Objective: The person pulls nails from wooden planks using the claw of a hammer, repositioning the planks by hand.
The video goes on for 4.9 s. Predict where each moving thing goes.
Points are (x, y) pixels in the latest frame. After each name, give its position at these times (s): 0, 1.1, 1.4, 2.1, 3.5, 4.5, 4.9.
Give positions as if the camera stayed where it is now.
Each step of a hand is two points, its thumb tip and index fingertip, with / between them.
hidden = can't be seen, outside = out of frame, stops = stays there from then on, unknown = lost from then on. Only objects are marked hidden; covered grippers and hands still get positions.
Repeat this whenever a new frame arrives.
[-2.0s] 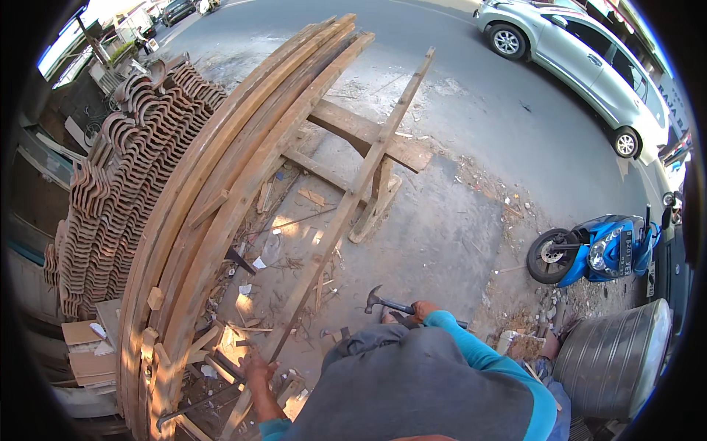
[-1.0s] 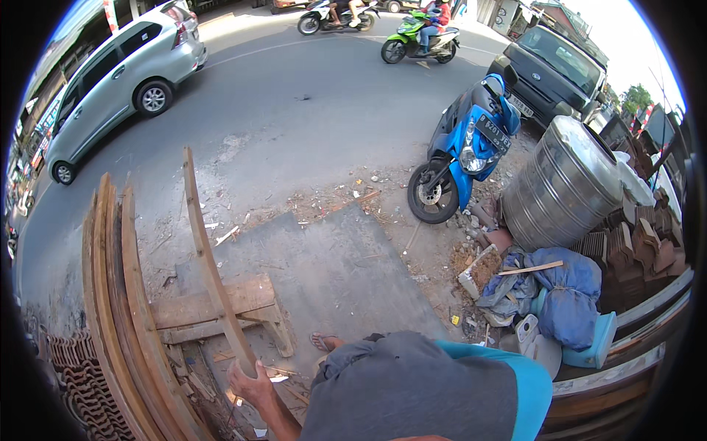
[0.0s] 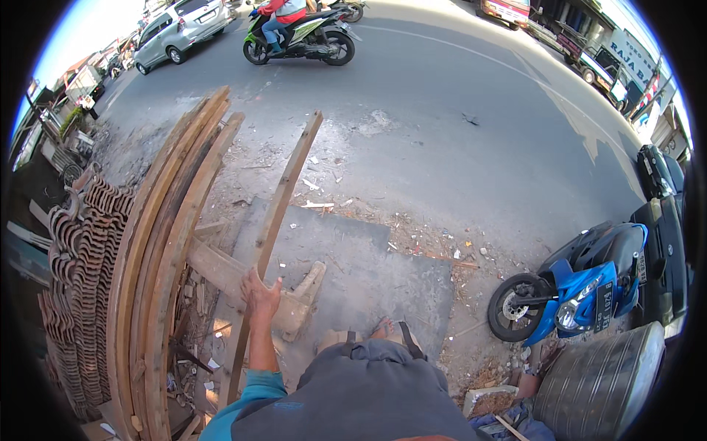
claw hammer with metal pipe handle: hidden (379, 195) (326, 176) (326, 159) (329, 119) (330, 136) (336, 126)
long narrow wooden plank with nails: (258, 270) (276, 227) (262, 239) (270, 256) (267, 249) (268, 248) (263, 253)
left hand: (278, 283)/(251, 267) (292, 219)/(275, 220) (284, 219)/(267, 224) stops
right hand: (420, 366)/(427, 369) (382, 209)/(390, 211) (346, 186)/(348, 180) (342, 165)/(344, 160) (340, 130)/(348, 135) (342, 142)/(354, 143) (347, 132)/(358, 142)

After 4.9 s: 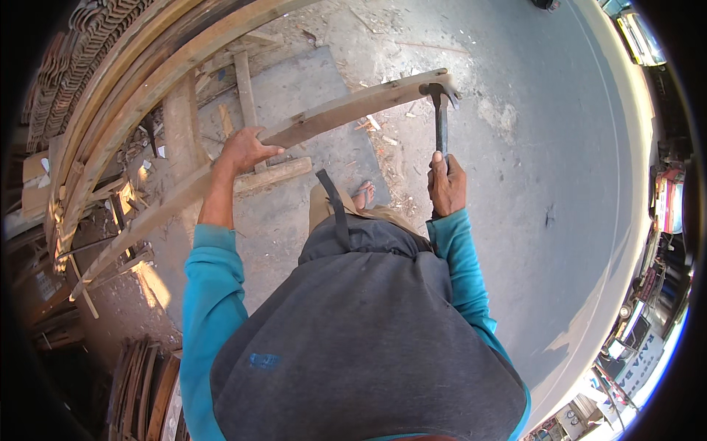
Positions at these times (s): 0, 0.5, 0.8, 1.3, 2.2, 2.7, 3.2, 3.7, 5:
claw hammer with metal pipe handle: (441, 127) (438, 135) (426, 137) (458, 145) (423, 71) (435, 61) (468, 64) (503, 104) (400, 25)
left hand: (277, 151)/(264, 135) (278, 145)/(268, 131) (279, 151)/(265, 132) (286, 161)/(270, 144) (286, 156)/(269, 139) (280, 156)/(265, 137) (283, 154)/(267, 139) (324, 146)/(300, 103) (241, 179)/(220, 160)
right hand: (437, 153)/(434, 172) (431, 160)/(433, 175) (429, 160)/(431, 150) (451, 149)/(448, 137) (389, 67)/(407, 71) (439, 18)/(446, 33) (521, 25)/(519, 37) (596, 89)/(584, 95) (370, 24)/(384, 30)

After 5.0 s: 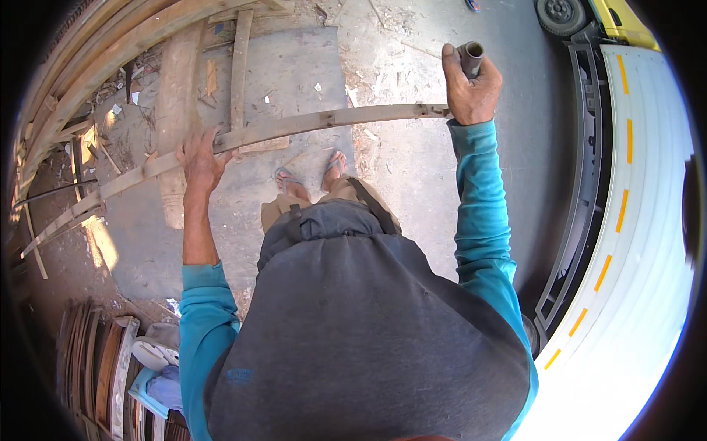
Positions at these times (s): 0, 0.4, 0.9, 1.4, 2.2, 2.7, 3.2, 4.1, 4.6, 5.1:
claw hammer with metal pipe handle: (468, 64) (404, 98) (384, 79) (156, 118) (194, 130) (184, 141) (353, 98) (270, 193) (271, 214) (277, 215)
long narrow wooden plank with nails: (221, 143) (221, 151) (190, 152) (194, 146) (192, 150) (192, 150) (195, 146) (182, 150) (170, 148) (170, 148)
left hand: (234, 153)/(215, 128) (222, 162)/(202, 140) (236, 153)/(217, 130) (220, 154)/(204, 132) (224, 152)/(210, 139) (222, 152)/(211, 137) (226, 149)/(214, 130) (226, 155)/(212, 133) (202, 233)/(192, 224) (193, 235)/(185, 223)
right hand: (443, 51)/(450, 60) (317, 90)/(336, 76) (351, 78)/(368, 80) (137, 127)/(152, 120) (183, 77)/(200, 92) (185, 88)/(201, 97) (453, 39)/(448, 67) (276, 259)/(297, 195) (290, 250)/(282, 216) (259, 241)/(293, 205)

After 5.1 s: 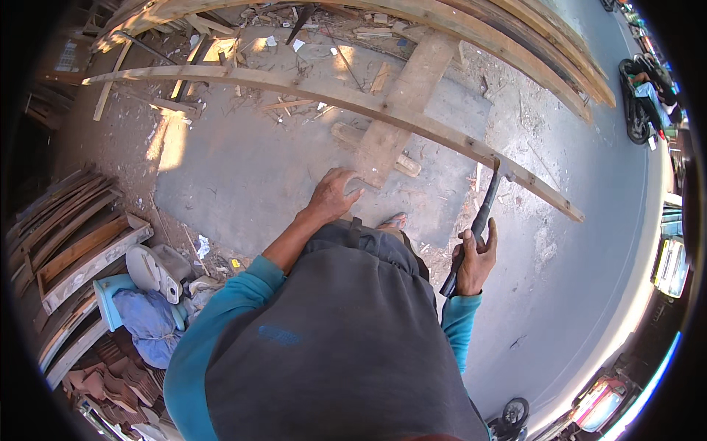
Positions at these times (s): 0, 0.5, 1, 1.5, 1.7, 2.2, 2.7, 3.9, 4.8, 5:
claw hammer with metal pipe handle: (482, 218) (407, 163) (408, 166) (381, 173) (386, 169) (386, 154) (393, 154) (429, 168) (486, 187) (496, 174)
long narrow wooden plank with nails: (370, 107) (359, 105) (375, 111) (358, 116) (360, 111) stops
left hand: (358, 193)/(356, 177) (332, 115)/(336, 85) (336, 108)/(333, 87) (333, 121)/(327, 101) (339, 113)/(334, 94) (342, 113)/(335, 94) (342, 111)/(337, 92) (342, 113)/(337, 92) (334, 112)/(331, 91) (334, 111)/(330, 91)
right hand: (465, 229)/(487, 219) (398, 167)/(394, 179) (411, 154)/(392, 165) (385, 169)/(368, 178) (378, 170)/(371, 176) (378, 155)/(383, 170) (381, 157)/(384, 174) (427, 162)/(409, 167) (468, 187)/(466, 203) (482, 178)/(479, 187)

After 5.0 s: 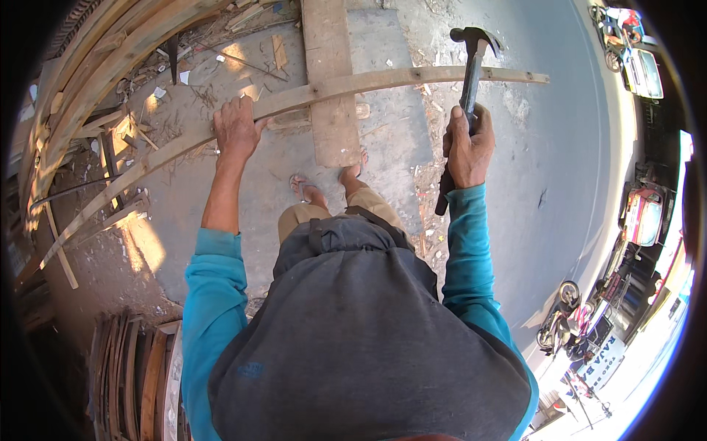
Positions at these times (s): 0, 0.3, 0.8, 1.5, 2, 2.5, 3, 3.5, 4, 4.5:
claw hammer with metal pipe handle: (468, 97) (489, 135) (495, 114) (441, 36) (482, 56) (357, 34) (475, 39) (492, 47) (418, 49) (532, 69)
right hand: (458, 110)/(456, 116) (495, 139)/(476, 116) (504, 87)/(503, 95) outside (508, 19)/(498, 27) (343, 39)/(355, 31) (468, 18)/(474, 30) (494, 16)/(496, 29) (470, 12)/(476, 22) (559, 50)/(551, 49)

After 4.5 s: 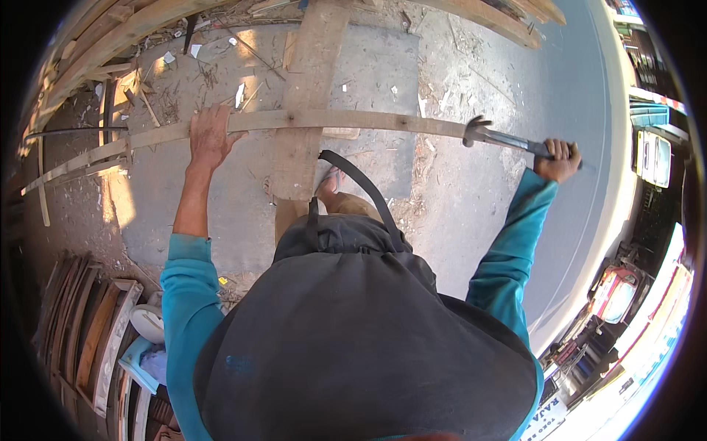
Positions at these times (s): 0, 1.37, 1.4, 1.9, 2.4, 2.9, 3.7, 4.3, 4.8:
claw hammer with metal pipe handle: (517, 143) (499, 166) (501, 168) (513, 134) (473, 178) (427, 181) (504, 237) (202, 198) (401, 155)
long narrow wooden plank with nails: (263, 119) (254, 123) (257, 124) (262, 124) (293, 116) (274, 119) (257, 121) stops
left hand: (236, 132)/(222, 112) (235, 140)/(224, 116) (234, 140)/(223, 117) (231, 135)/(221, 114) (233, 132)/(219, 113) (236, 135)/(222, 114) (162, 154)/(145, 138) (128, 267)/(132, 265) (228, 255)/(228, 255)
right hand: (556, 128)/(547, 125) (560, 186)/(545, 178) (561, 184)/(545, 176) (506, 108)/(506, 115) (458, 193)/(467, 163) (413, 196)/(428, 176) (515, 234)/(505, 222) (234, 219)/(237, 198) (388, 185)/(405, 182)

